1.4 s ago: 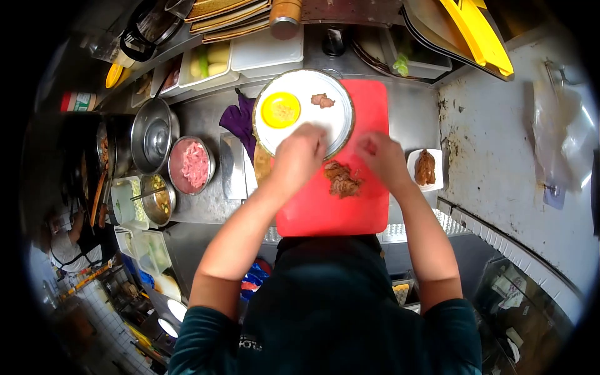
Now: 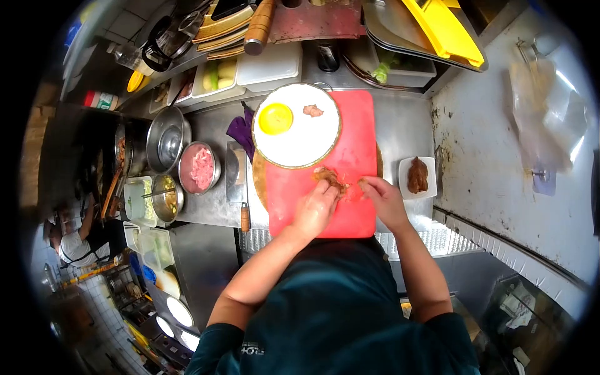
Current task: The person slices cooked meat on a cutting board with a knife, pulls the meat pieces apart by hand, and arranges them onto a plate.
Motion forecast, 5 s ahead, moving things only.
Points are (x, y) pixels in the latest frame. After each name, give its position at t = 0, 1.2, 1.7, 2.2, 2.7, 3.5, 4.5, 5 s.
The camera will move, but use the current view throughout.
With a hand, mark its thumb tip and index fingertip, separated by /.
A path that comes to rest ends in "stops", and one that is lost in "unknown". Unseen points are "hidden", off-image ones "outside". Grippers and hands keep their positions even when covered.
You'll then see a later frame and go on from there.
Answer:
left hand: (336, 197)/(336, 196) (308, 116)/(304, 113) (294, 112)/(295, 111) (319, 198)/(319, 191) (333, 194)/(335, 181) (303, 129)/(300, 127) (291, 145)/(287, 141) (303, 180)/(300, 171)
right hand: (363, 187)/(361, 182) (321, 128)/(327, 127) (319, 121)/(319, 118) (336, 178)/(337, 168) (345, 193)/(346, 184) (346, 165)/(347, 158) (314, 129)/(318, 125) (315, 127)/(317, 121)

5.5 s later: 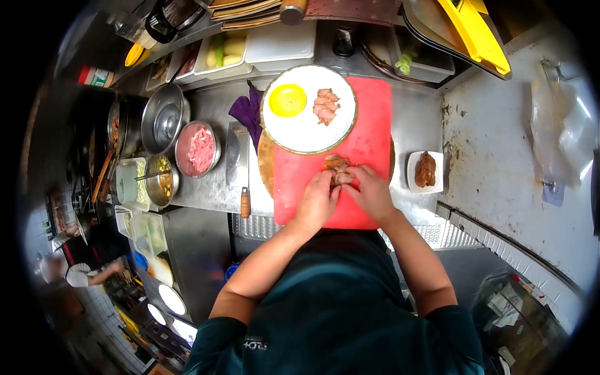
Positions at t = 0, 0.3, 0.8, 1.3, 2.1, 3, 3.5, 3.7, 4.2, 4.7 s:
cooked meat slice: hidden hidden (358, 183) (359, 173) (363, 173) (324, 126) (321, 125) (323, 125) (322, 124) hidden
left hand: (337, 186)/(335, 174) (340, 187)/(336, 175) (342, 185)/(341, 181) (320, 125)/(316, 123) (317, 121)/(317, 117) (306, 131)/(307, 123) (318, 135)/(315, 127) (320, 135)/(316, 128) (322, 132)/(316, 126) (322, 128)/(321, 116)
right hand: (345, 185)/(347, 170) (354, 184)/(355, 176) (364, 180)/(365, 177) (365, 171)/(366, 168) (367, 170)/(367, 168) (328, 125)/(327, 121) (326, 124)/(326, 116) (332, 122)/(334, 114) (336, 118)/(339, 107) (330, 123)/(334, 103)

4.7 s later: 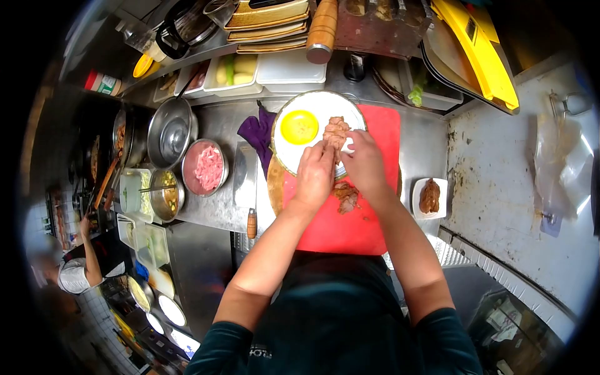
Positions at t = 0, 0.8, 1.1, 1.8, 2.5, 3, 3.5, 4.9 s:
left hand: (334, 157)/(333, 146) (332, 153)/(334, 139) (333, 152)/(335, 139) (330, 188)/(331, 183) (332, 204)/(333, 203) (322, 146)/(321, 149) (320, 146)/(321, 156) (341, 205)/(338, 199)
right hand: (341, 152)/(346, 133) (339, 143)/(338, 125) (347, 138)/(344, 127) (359, 177)/(359, 171) (350, 208)/(354, 200) (347, 208)/(355, 203) (351, 209)/(354, 205) (353, 206)/(355, 194)

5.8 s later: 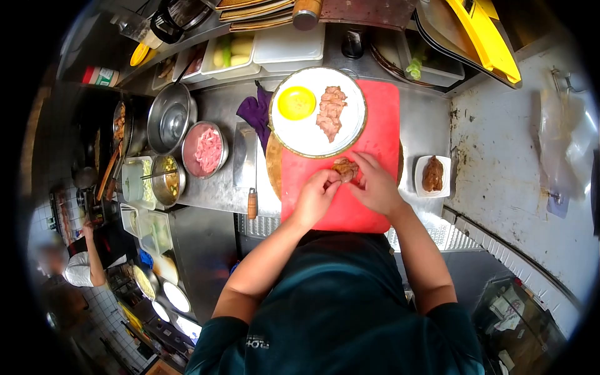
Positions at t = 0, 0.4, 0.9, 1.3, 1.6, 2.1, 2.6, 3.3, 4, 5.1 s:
sliced cooked meat: (345, 170) (346, 179) (348, 184) (347, 182) (346, 181) (349, 185) (349, 172) stops
cooked meat slice: hidden hidden hidden hidden hidden hidden hidden (321, 173) (328, 95) (335, 90)
left hand: (337, 184)/(337, 177) (332, 178)/(333, 172) (341, 165)/(338, 164) (314, 142)/(314, 137) (316, 133)/(316, 127) (329, 167)/(331, 163) (327, 154)/(329, 146) (315, 175)/(314, 171) (324, 92)/(324, 89) (327, 82)/(326, 81)
right hand: (353, 182)/(353, 157) (355, 186)/(352, 173) (357, 192)/(354, 182) (355, 192)/(353, 181) (355, 191)/(352, 180) (355, 191)/(353, 180) (357, 179)/(359, 165) (357, 180)/(360, 164) (354, 178)/(357, 170) (359, 170)/(357, 163)

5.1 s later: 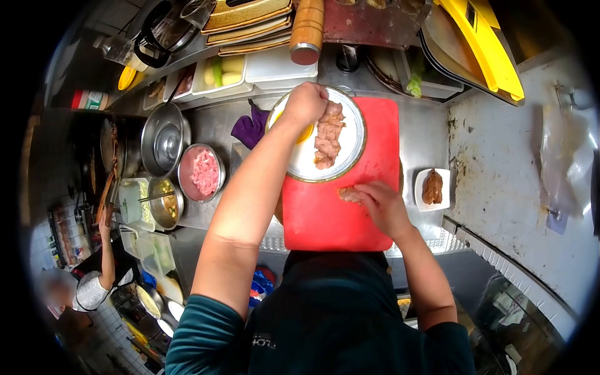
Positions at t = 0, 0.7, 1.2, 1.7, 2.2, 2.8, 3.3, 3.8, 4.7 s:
left hand: (323, 101)/(323, 100) (318, 100)/(318, 95) (296, 124)/(296, 119) (339, 199)/(338, 189) (349, 204)/(351, 194) (321, 121)/(321, 118) (320, 112)/(317, 109) (322, 114)/(317, 111) (318, 183)/(317, 175)
right hand: (360, 196)/(358, 188) (341, 115)/(341, 111) (337, 108)/(343, 104) (362, 156)/(363, 142) (360, 201)/(361, 194) (354, 201)/(353, 190) (359, 201)/(354, 192) (343, 169)/(345, 168) (335, 118)/(341, 115)

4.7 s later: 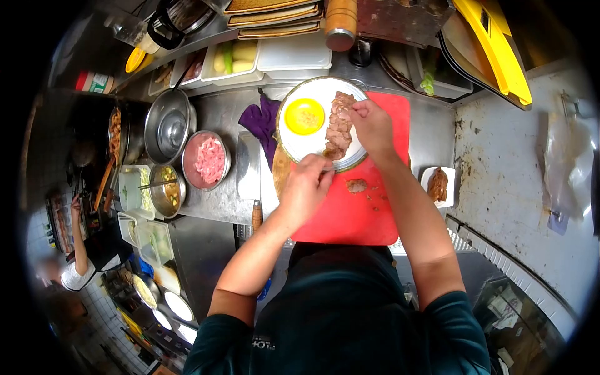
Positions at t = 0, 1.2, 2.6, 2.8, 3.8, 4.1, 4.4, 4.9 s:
cleaver with wooden handle: (249, 177) (249, 177) (249, 177) (249, 177) (249, 177) (249, 177) (248, 178) (270, 280)
sliced cooked meat: (356, 186) (357, 186) (347, 122) stops
left hand: (331, 173)/(329, 165) (333, 164)/(335, 162) (315, 122)/(309, 114) (307, 136)/(301, 126) (336, 208)/(336, 191) (287, 209)/(278, 191) (258, 212)/(249, 193) (274, 285)/(265, 272)
right hand: (348, 111)/(354, 108) (358, 190)/(362, 183) (348, 120)/(351, 117) (349, 121)/(352, 117) (383, 202)/(381, 194) (400, 207)/(397, 198) (413, 221)/(410, 213) (395, 221)/(395, 208)

